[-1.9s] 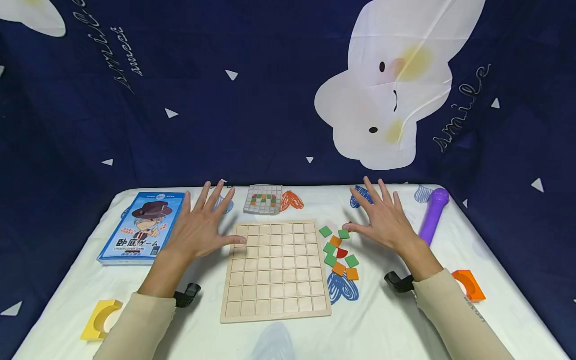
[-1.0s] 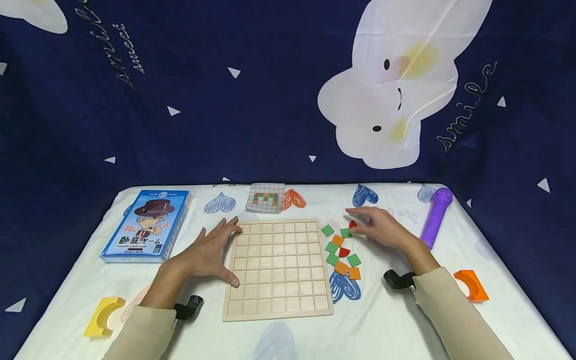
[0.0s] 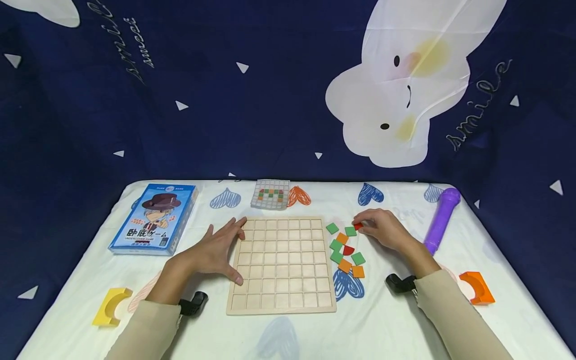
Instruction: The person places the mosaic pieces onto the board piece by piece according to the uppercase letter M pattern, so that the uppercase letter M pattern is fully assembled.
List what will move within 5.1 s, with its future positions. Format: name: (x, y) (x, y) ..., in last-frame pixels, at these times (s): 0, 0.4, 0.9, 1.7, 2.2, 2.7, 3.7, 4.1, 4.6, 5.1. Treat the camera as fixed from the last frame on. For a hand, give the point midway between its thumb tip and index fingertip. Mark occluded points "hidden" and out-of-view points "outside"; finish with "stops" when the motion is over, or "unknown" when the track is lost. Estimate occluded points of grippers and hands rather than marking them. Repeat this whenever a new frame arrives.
red quarter-circle mosaic piece: (357, 226) (358, 226) (354, 220) (310, 241) (282, 248) (265, 250) (257, 249) stops
right hand: (351, 227) (352, 227) (347, 223) (301, 245) (274, 252) (258, 252) (251, 252) stops

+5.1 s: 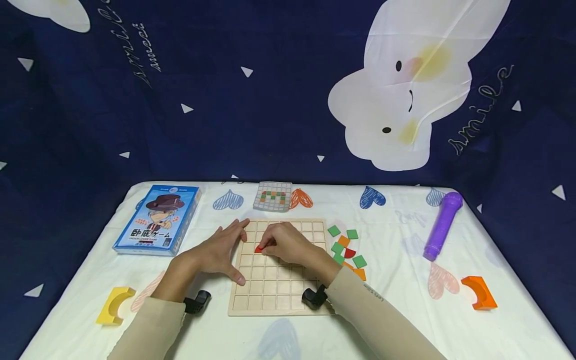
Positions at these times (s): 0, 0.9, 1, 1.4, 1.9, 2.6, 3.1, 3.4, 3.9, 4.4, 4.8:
green square mosaic piece: (334, 231) (334, 231) (334, 231) (334, 231) (334, 232) (336, 232) (335, 230) (328, 227) (306, 238) (286, 244) (277, 246)
right hand: (254, 252) (292, 243) (301, 239) (323, 231) (325, 232) (327, 235) (326, 230) (321, 229) (300, 241) (280, 247) (270, 248)

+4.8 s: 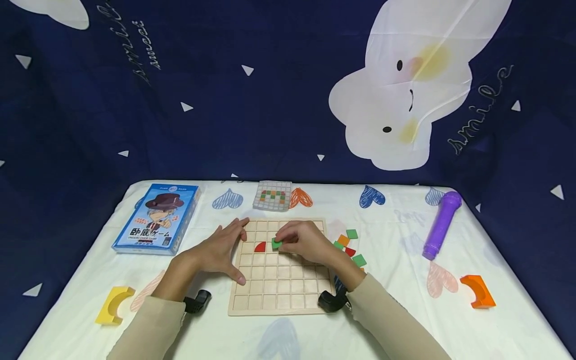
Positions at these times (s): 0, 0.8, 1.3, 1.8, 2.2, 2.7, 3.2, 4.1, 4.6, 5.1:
right hand: (270, 248) (265, 251) (265, 253) (266, 252) (266, 253) (285, 244) (324, 240) (337, 244) stops

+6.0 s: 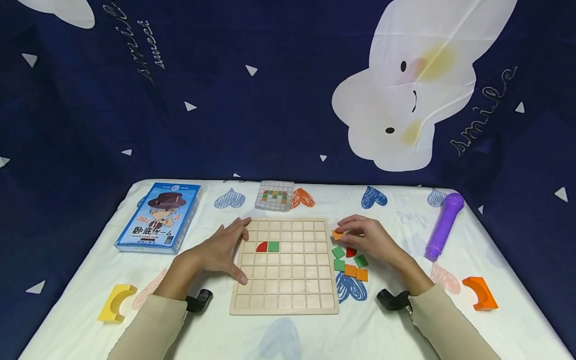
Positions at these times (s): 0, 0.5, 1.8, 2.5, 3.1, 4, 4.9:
orange square mosaic piece: (338, 235) (313, 237) (286, 247) stops
right hand: (333, 236) (308, 239) (279, 251) (279, 251) (279, 251) (280, 253) (321, 240)

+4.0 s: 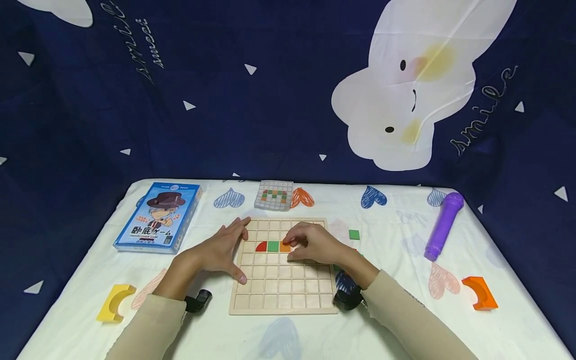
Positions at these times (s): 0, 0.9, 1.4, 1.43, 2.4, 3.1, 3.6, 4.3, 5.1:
green square mosaic piece: (354, 235) (354, 235) (354, 235) (354, 235) (354, 235) (353, 231) (340, 230) (315, 241) (297, 246)
right hand: (279, 253) (321, 239) (345, 234) (346, 234) (347, 237) (347, 234) (336, 234) (309, 245) (291, 250)

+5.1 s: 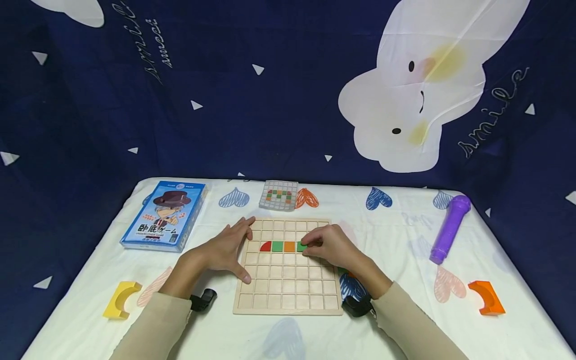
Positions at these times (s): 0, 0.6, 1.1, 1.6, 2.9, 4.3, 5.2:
red quarter-circle mosaic piece: (355, 253) (355, 253) (355, 253) (355, 253) (355, 253) (358, 250) (348, 244)
right hand: (295, 251) (294, 252) (295, 252) (297, 252) (349, 250) (350, 252) (339, 249)

